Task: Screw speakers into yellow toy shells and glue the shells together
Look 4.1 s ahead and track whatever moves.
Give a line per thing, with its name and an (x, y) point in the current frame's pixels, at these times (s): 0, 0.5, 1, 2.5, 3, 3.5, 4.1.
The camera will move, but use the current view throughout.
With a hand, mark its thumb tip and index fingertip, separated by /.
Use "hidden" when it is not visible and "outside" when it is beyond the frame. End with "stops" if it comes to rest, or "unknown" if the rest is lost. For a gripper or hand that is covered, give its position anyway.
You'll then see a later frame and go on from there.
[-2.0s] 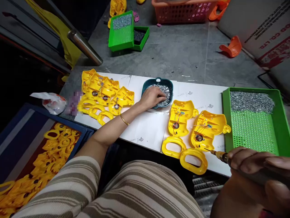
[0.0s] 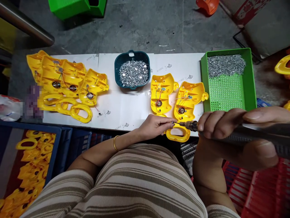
grey electric screwdriver: (249, 133) (248, 137) (252, 122) (237, 127) (239, 127) (243, 127) (229, 121)
left hand: (173, 125)/(177, 121) (173, 126)/(176, 122) (175, 143)/(184, 132) (179, 137)/(184, 134) (145, 73)/(145, 69) (145, 72)/(146, 71) (166, 118)/(167, 115)
right hand: (256, 140)/(254, 120) (245, 146)/(242, 122) (217, 117)/(220, 107) (253, 154)/(212, 122) unknown

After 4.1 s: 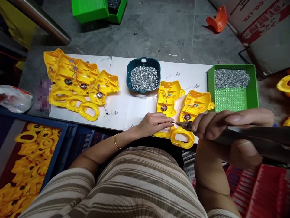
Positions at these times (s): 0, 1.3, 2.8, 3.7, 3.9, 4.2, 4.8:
grey electric screwdriver: (245, 134) (235, 128) (235, 102) (244, 127) (242, 127) (242, 126) (243, 134)
left hand: (172, 124)/(173, 121) (171, 125)/(170, 119) (166, 138)/(171, 133) (149, 79)/(149, 80) (149, 76)/(150, 76) (157, 88)/(158, 85) (173, 121)/(174, 117)
right hand: (241, 138)/(237, 124) (225, 130)/(222, 115) (182, 112)/(181, 99) (237, 133)/(240, 116) (236, 134)/(241, 119) (230, 127)/(229, 109) (240, 137)/(237, 121)

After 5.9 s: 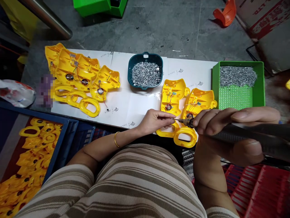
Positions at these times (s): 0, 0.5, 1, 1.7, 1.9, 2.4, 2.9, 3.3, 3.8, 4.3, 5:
grey electric screwdriver: (247, 134) (253, 135) (256, 135) (254, 137) (256, 139) (249, 138) (246, 132) (236, 111) (223, 104) (229, 94) outside
left hand: (175, 122)/(175, 117) (167, 110)/(170, 105) (176, 123)/(182, 114) (176, 123)/(179, 122) (175, 123)/(174, 123) (176, 124)/(174, 124) (174, 124)/(172, 109) (171, 119)/(162, 96) (169, 117)/(161, 96) (165, 115)/(163, 96) (174, 133)/(178, 116)
right hand: (248, 139)/(243, 121) (270, 144)/(259, 122) outside/(273, 125) (266, 147)/(256, 127) (275, 150)/(263, 130) (257, 145)/(247, 127) (252, 139)/(241, 118) (200, 109)/(202, 97) (180, 108)/(180, 95) (175, 108)/(178, 103) outside

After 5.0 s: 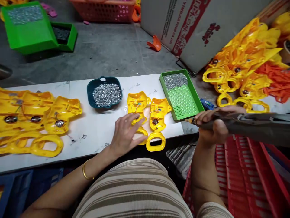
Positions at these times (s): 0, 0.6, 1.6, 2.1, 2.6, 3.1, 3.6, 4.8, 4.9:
grey electric screwdriver: (245, 125) (233, 111) (215, 113) stops
blue hot glue gun: hidden hidden hidden hidden (206, 161) (182, 138) stops
yellow toy shell with speaker: (157, 120) (155, 120) (149, 124) (140, 127) stops
yellow toy shell with speaker: (137, 113) (137, 112) (135, 110) (134, 104) stops
left hand: (145, 135)/(143, 118) (144, 151)/(153, 135) (141, 140)/(150, 123) (121, 133)/(139, 126) (157, 142)/(153, 115) (158, 139)/(154, 115) stops
right hand: (215, 119)/(223, 112) (203, 107)/(206, 103) (229, 134)/(228, 134) (217, 123)/(229, 121) (185, 165)/(181, 155) (178, 147)/(172, 145) (176, 146)/(172, 144) (177, 146)/(177, 149) (177, 146)/(178, 151)

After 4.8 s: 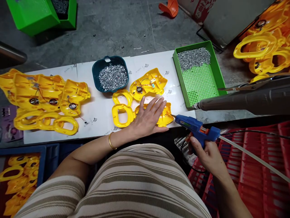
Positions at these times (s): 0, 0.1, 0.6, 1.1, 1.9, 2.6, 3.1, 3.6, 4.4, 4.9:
blue hot glue gun: (196, 128) (196, 128) (194, 130) (210, 127) (192, 86) (189, 84) (190, 85) (190, 85) outside (238, 106)
left hand: (168, 127)/(166, 102) (168, 128)/(165, 102) (168, 128)/(165, 102) (167, 128)/(165, 101) (164, 95)/(163, 68) (164, 95)/(163, 69) (164, 95)/(163, 69) (164, 95)/(163, 69) (164, 97)/(162, 71) (147, 119)/(141, 99)
right hand: (190, 137)/(189, 140) (190, 137)/(190, 142) (188, 139)/(190, 142) (203, 138)/(192, 137) (183, 100)/(179, 104) (182, 99)/(180, 105) (182, 99)/(182, 107) (182, 99)/(181, 106) outside/(265, 145) unknown

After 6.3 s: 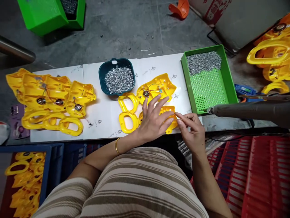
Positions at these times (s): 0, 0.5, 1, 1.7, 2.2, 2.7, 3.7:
yellow toy shell with speaker: (150, 120) (152, 121) (151, 120) (145, 125) (141, 138) (145, 123) (145, 123)
left hand: (173, 118)/(173, 114) (170, 117)/(169, 120) (172, 117)/(169, 120) (167, 124)/(166, 126) (164, 131)/(167, 124) (157, 102)/(156, 94) (143, 89)/(143, 89)
right hand: (178, 120)/(175, 111) (186, 122)/(186, 110) (176, 125)/(175, 115) (169, 124)/(165, 119) (164, 131)/(158, 123) (169, 111)/(167, 107) (147, 86)/(146, 88)

